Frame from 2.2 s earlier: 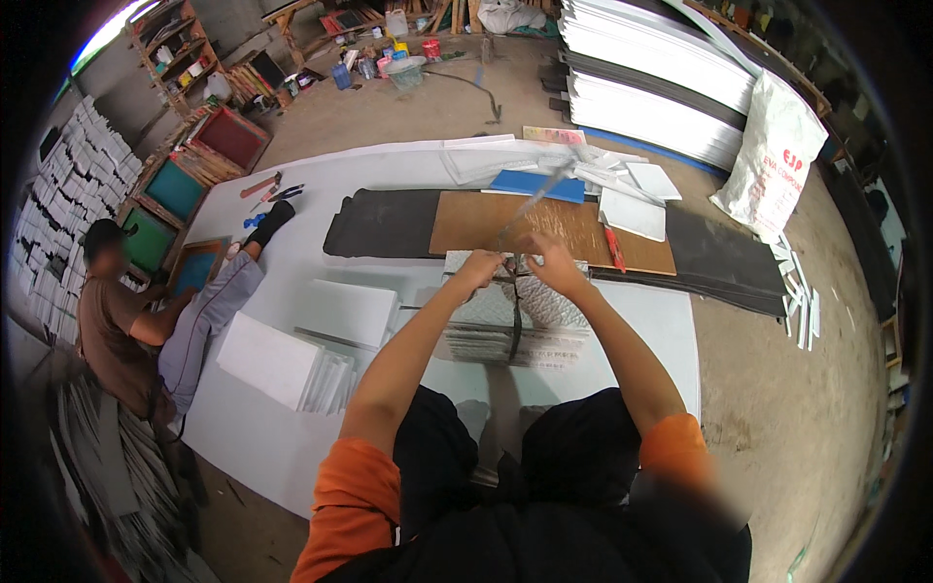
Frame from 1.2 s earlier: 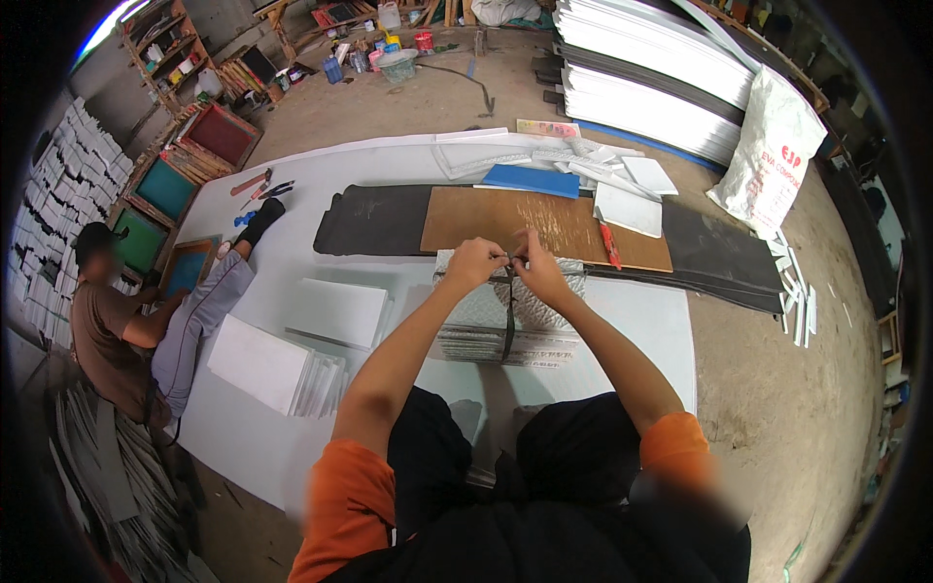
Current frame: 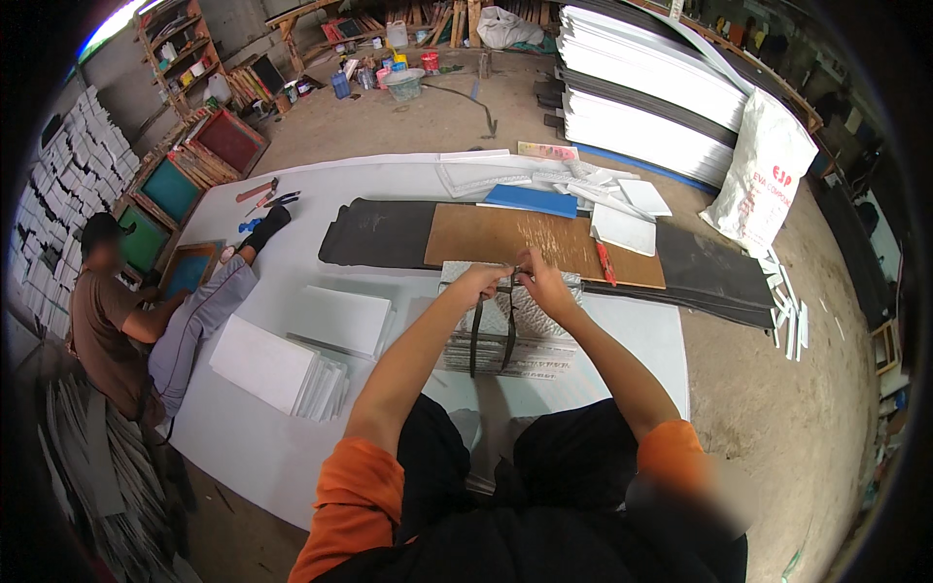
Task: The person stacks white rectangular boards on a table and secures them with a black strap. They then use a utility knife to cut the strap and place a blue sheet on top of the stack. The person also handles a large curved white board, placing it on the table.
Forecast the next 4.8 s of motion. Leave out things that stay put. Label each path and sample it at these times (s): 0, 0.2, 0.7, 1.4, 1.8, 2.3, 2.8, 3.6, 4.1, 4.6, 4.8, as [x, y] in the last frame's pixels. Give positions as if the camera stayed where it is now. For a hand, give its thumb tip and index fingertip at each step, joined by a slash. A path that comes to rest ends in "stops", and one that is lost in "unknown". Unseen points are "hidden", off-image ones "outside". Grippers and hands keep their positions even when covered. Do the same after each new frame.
black strap: [512, 281] [512, 277] [514, 280] [510, 281] [509, 284] [511, 296] [505, 298] [506, 298] [505, 299] [520, 289] [514, 287]
left hand: [512, 265]/[500, 278] [513, 269]/[507, 264] [516, 266]/[511, 269] [508, 268]/[504, 268] [513, 272]/[502, 278] [486, 286]/[480, 285] [467, 282]/[460, 281] [499, 300]/[488, 294] [492, 281]/[481, 286] [517, 284]/[515, 284] [513, 286]/[510, 288]
right hand: [521, 277]/[524, 258] [523, 275]/[522, 256] [525, 279]/[528, 268] [588, 259]/[593, 249] [529, 276]/[537, 285] [546, 276]/[553, 296] [548, 298]/[553, 313] [545, 292]/[546, 301] [552, 296]/[551, 310] [552, 280]/[551, 277] [538, 241]/[535, 231]

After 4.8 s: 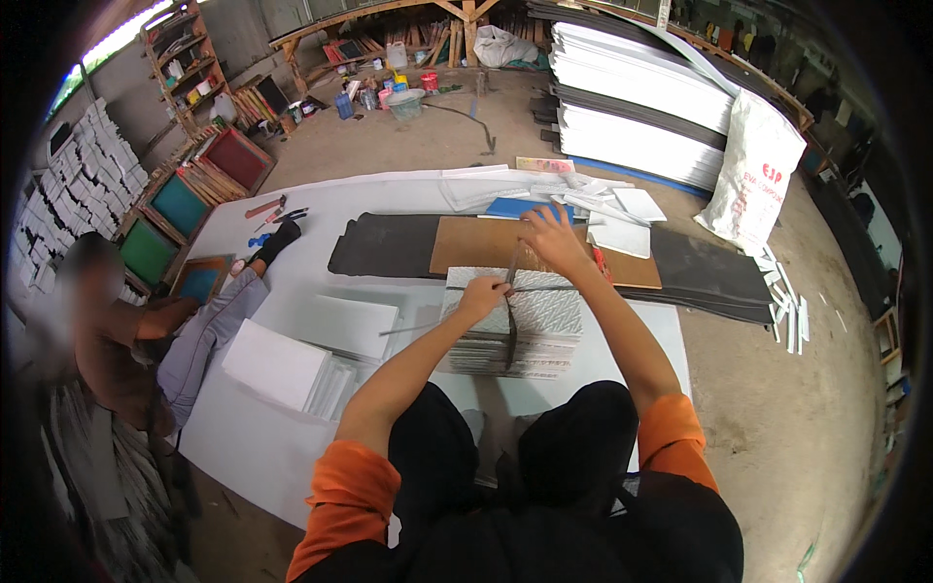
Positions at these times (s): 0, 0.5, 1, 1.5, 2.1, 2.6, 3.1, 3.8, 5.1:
black strap: [510, 287] [496, 288] [502, 293] [507, 285] [507, 283] [505, 284] [504, 304] [503, 308] [539, 295]
left hand: [509, 287]/[506, 289] [488, 283]/[485, 291] [495, 290]/[492, 285] [505, 280]/[502, 279] [500, 275]/[496, 272] [500, 273]/[490, 282] [491, 276]/[480, 290] [489, 300]/[476, 301] [561, 282]/[549, 277]
right hand: [530, 242]/[527, 233] [502, 287]/[496, 267] [509, 283]/[507, 258] [517, 286]/[513, 255] [590, 257]/[594, 260] [533, 261]/[535, 282] [535, 268]/[538, 288] [544, 285]/[545, 304] [605, 300]/[607, 299]

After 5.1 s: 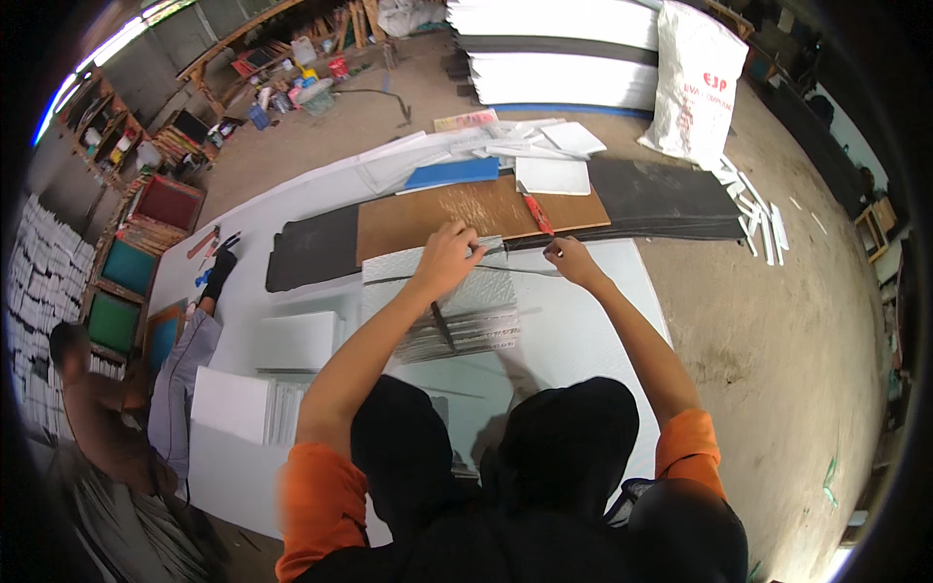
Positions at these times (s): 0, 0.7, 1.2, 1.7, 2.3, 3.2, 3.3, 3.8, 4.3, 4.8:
black strap: [469, 267] [436, 276] [436, 276] [429, 280] [425, 277] [424, 277] [424, 276] [428, 279] [426, 277] [420, 277]
red utility knife: [536, 214] [536, 214] [487, 225] [461, 251] [459, 286] [453, 240] [439, 237] [440, 291] [446, 302] [426, 311]
left hand: [484, 249]/[470, 247] [456, 239]/[453, 236] [417, 280]/[398, 278] [429, 275]/[436, 288] [418, 279]/[417, 290] [413, 284]/[416, 295] [414, 284]/[420, 294] [428, 282]/[430, 292] [413, 280]/[413, 296] [408, 289]/[409, 300]
right hand: [546, 255]/[549, 253] [539, 232]/[546, 220] [486, 242]/[500, 235] [474, 280]/[478, 269] [458, 295]/[466, 305] [457, 263]/[465, 250] [450, 259]/[455, 244] [429, 310]/[435, 309] [454, 305]/[460, 319] [432, 314]/[443, 327]

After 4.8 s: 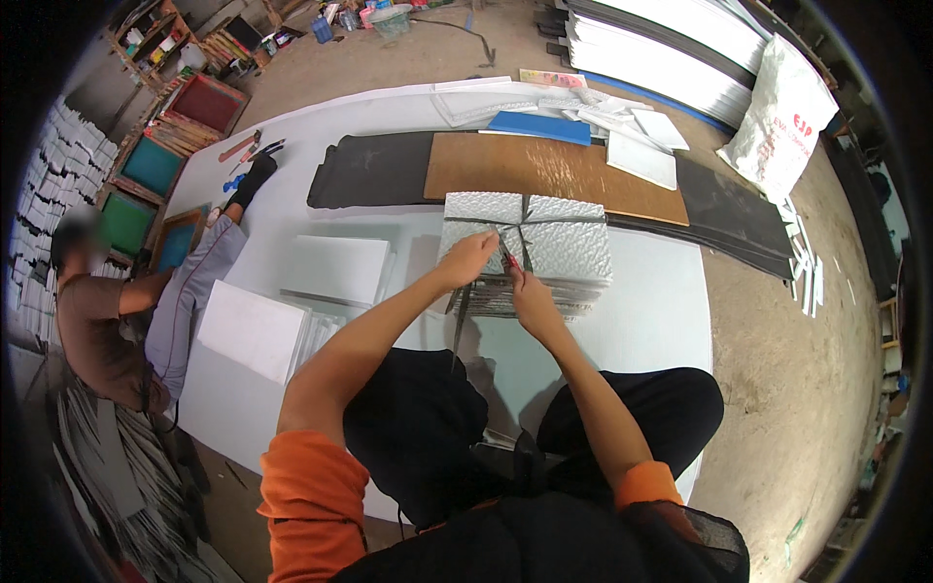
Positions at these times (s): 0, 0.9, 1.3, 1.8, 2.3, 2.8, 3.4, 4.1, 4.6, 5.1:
stack of white textured boards: [526, 251] [526, 251] [526, 251] [526, 251] [526, 251] [526, 251] [526, 251] [526, 251] [525, 248] [541, 236]
black strap: [518, 226] [526, 232] [526, 232] [526, 232] [526, 232] [526, 232] [526, 232] [526, 232] [520, 223] [539, 203]
black strap offcuts: hidden [501, 164] [537, 181] [534, 187] [554, 192] [597, 159] [622, 125] [610, 142] stops
red utility knife: [512, 264] [664, 198] [638, 240] [604, 274] [606, 267] [617, 285] stops
left hand: [496, 236]/[490, 248] [496, 128]/[505, 130] [514, 126]/[525, 130] [511, 145]/[518, 147] [527, 150]/[536, 151] [568, 99]/[576, 100] [586, 120]/[570, 108] [481, 182]/[475, 161] [502, 228]/[499, 218] [520, 193]/[504, 188]
right hand: [517, 269]/[521, 285] [665, 202]/[659, 235] [635, 249]/[627, 264] [602, 280]/[599, 291] [606, 276]/[617, 272] [615, 146]/[598, 151] [626, 126]/[633, 133] [585, 208]/[588, 176] [536, 229]/[527, 194] [539, 223]/[533, 197]

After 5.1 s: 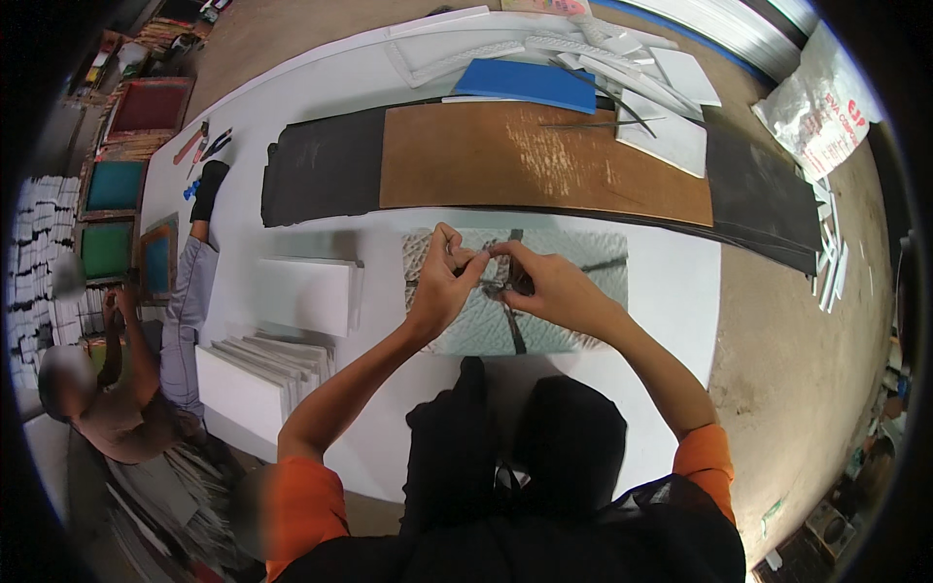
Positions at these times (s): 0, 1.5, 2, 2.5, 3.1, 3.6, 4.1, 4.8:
stack of white textured boards: [515, 291] outside outside outside outside outside outside outside
black strap: [504, 286] outside outside outside outside outside outside outside
left hand: [484, 255]/[461, 250] outside outside outside outside outside outside outside
right hand: [507, 303]/[502, 258] outside outside outside outside outside outside outside

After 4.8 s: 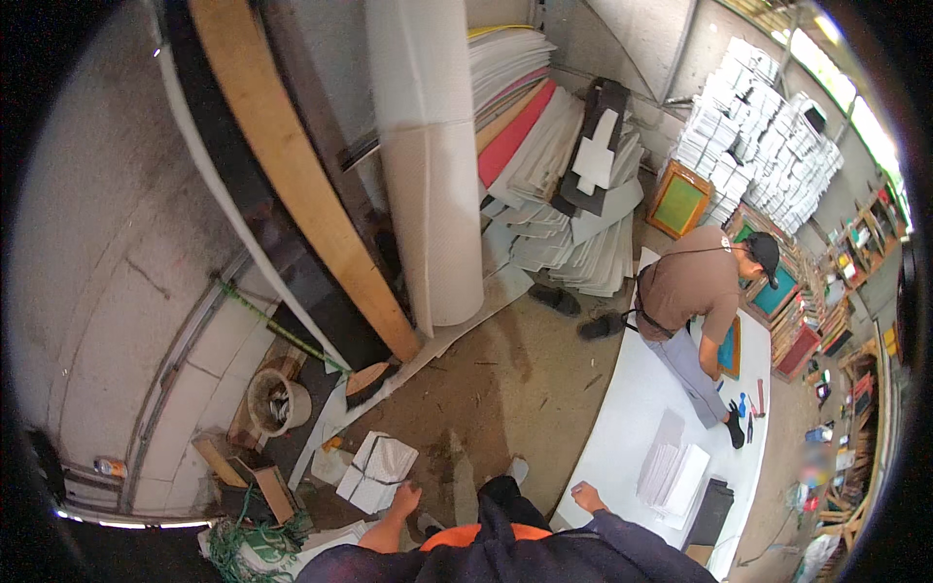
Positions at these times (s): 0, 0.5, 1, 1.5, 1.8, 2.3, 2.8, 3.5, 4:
long white foam boards: [528, 146] [528, 146] [528, 146] [528, 146] [519, 155] [517, 133] [513, 119] [507, 101] [493, 105]
left hand: [419, 490]/[408, 483] [467, 408]/[459, 404] [490, 301]/[483, 305] [506, 223]/[496, 229] [500, 212]/[484, 217] [500, 185]/[488, 191] [492, 138]/[482, 145] [484, 108]/[469, 123] [471, 108]/[446, 114]
right hand: [570, 489]/[572, 487] [583, 403]/[582, 402] [569, 284]/[569, 285] [532, 200]/[530, 193] [524, 202]/[520, 186] [524, 200]/[519, 180] [520, 159]/[515, 169] [520, 110]/[519, 118] [515, 95]/[519, 100]

